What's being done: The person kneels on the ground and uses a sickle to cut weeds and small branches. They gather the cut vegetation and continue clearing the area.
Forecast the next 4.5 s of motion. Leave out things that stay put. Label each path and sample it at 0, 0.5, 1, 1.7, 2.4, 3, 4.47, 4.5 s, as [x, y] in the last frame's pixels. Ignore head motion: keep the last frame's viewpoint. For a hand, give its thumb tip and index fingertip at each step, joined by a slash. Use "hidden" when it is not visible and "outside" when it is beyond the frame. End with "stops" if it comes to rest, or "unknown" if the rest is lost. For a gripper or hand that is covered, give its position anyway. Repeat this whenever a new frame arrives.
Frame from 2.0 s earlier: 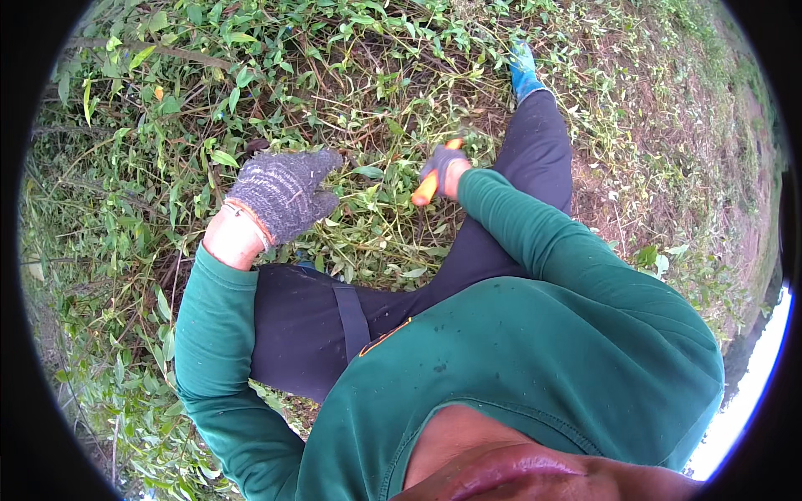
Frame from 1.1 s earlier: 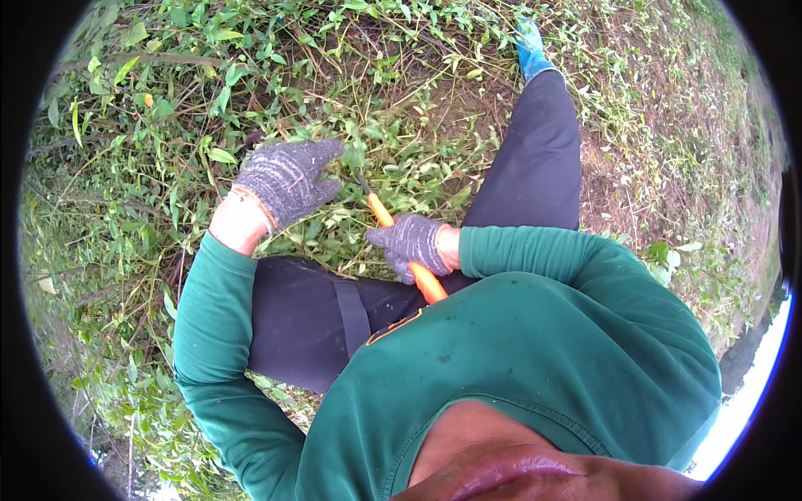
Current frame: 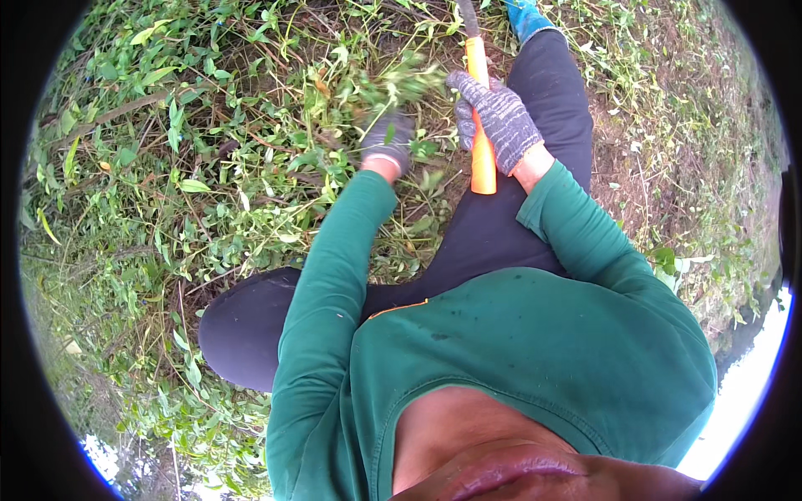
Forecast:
sickle with orange handle: [476, 56] [437, 122] [424, 112] [392, 186] [431, 213] [397, 97] [399, 66] [426, 33]
tangled bunch of cut weeds: [391, 94] [312, 118] [303, 119] [287, 139] [274, 146] [282, 181] [353, 133] [368, 97]
left hand: [411, 142]/[411, 118] [346, 139]/[343, 135] [314, 135]/[313, 135] [299, 153]/[295, 154] [293, 157]/[287, 155] [127, 179]/[125, 175] [154, 268]/[156, 262] [156, 275]/[157, 269]
right hand: [458, 82]/[462, 92] [424, 137]/[429, 150] [413, 127]/[419, 140] [399, 216]/[411, 217] [442, 232]/[468, 241] [409, 138]/[419, 139] [423, 81]/[440, 58] [432, 41]/[452, 21]

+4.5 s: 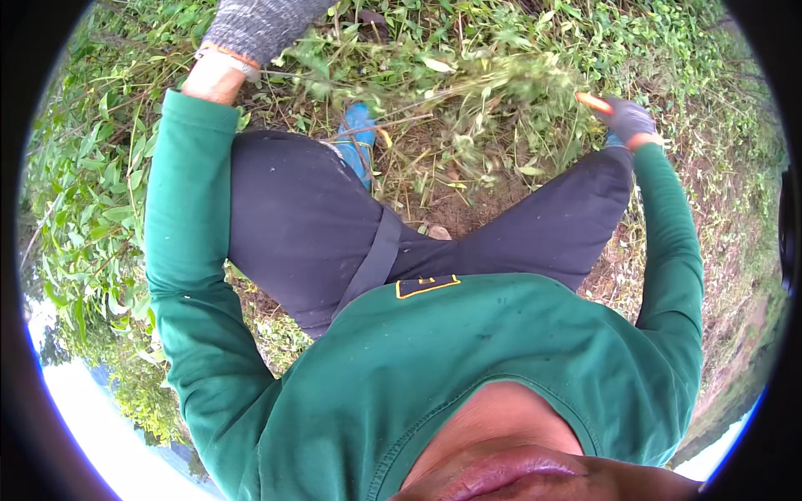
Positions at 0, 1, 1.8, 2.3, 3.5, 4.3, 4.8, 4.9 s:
sickle with orange handle: [586, 100] [647, 118] [649, 96] [599, 137] [623, 173] [473, 42] [386, 101] [377, 114]
tangled bunch of cut weeds: [524, 94] [591, 80] [596, 86] [588, 85] [615, 68] hidden hidden hidden
left hand: outside [383, 1]/outside [527, 34]/[525, 17] [469, 41]/[466, 32] [382, 25]/[378, 8] outside [290, 19]/[280, 14] [281, 32]/[271, 28]
right hand: [589, 107]/[603, 109] [643, 133]/[651, 132] [654, 127]/[659, 124] [611, 159]/[612, 158] [615, 173]/[624, 173] [500, 65]/[510, 53] [388, 121]/[399, 120] [395, 140]/[403, 148]

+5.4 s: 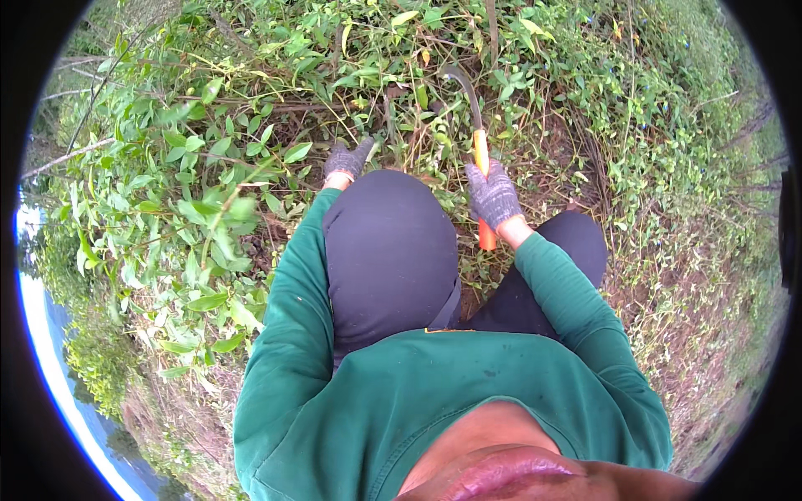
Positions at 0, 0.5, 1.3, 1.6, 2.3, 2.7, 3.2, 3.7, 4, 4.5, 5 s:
sickle with orange handle: [480, 140] [458, 188] [510, 167] [553, 172] [492, 162] [625, 187] [570, 130] [448, 206] [639, 192] [564, 146] [652, 133]
handful of leafy stems: hidden hidden hidden [455, 149] [523, 90] [403, 86] hidden hidden hidden hidden hidden
clump of green weeds: hidden hidden hidden hidden hidden hidden hidden hidden hidden [458, 165] [499, 138]
left hand: [372, 146]/[341, 144] [396, 139]/[389, 137] [395, 190]/[396, 182] [391, 172]/[390, 163] [497, 107]/[483, 94] [362, 17]/[351, 14] [568, 100]/[568, 72] [549, 75]/[530, 64] [477, 92]/[468, 78] [440, 147]/[441, 141] [491, 118]/[489, 104]
right hand: [466, 170]/[475, 170] [458, 217]/[461, 210] [522, 194]/[538, 184] [567, 192]/[574, 186] [494, 177]/[504, 198] [625, 215]/[617, 224] [565, 154]/[574, 153] [470, 220]/[470, 217] [647, 211]/[642, 197] [550, 166]/[558, 170] [646, 151]/[655, 152]

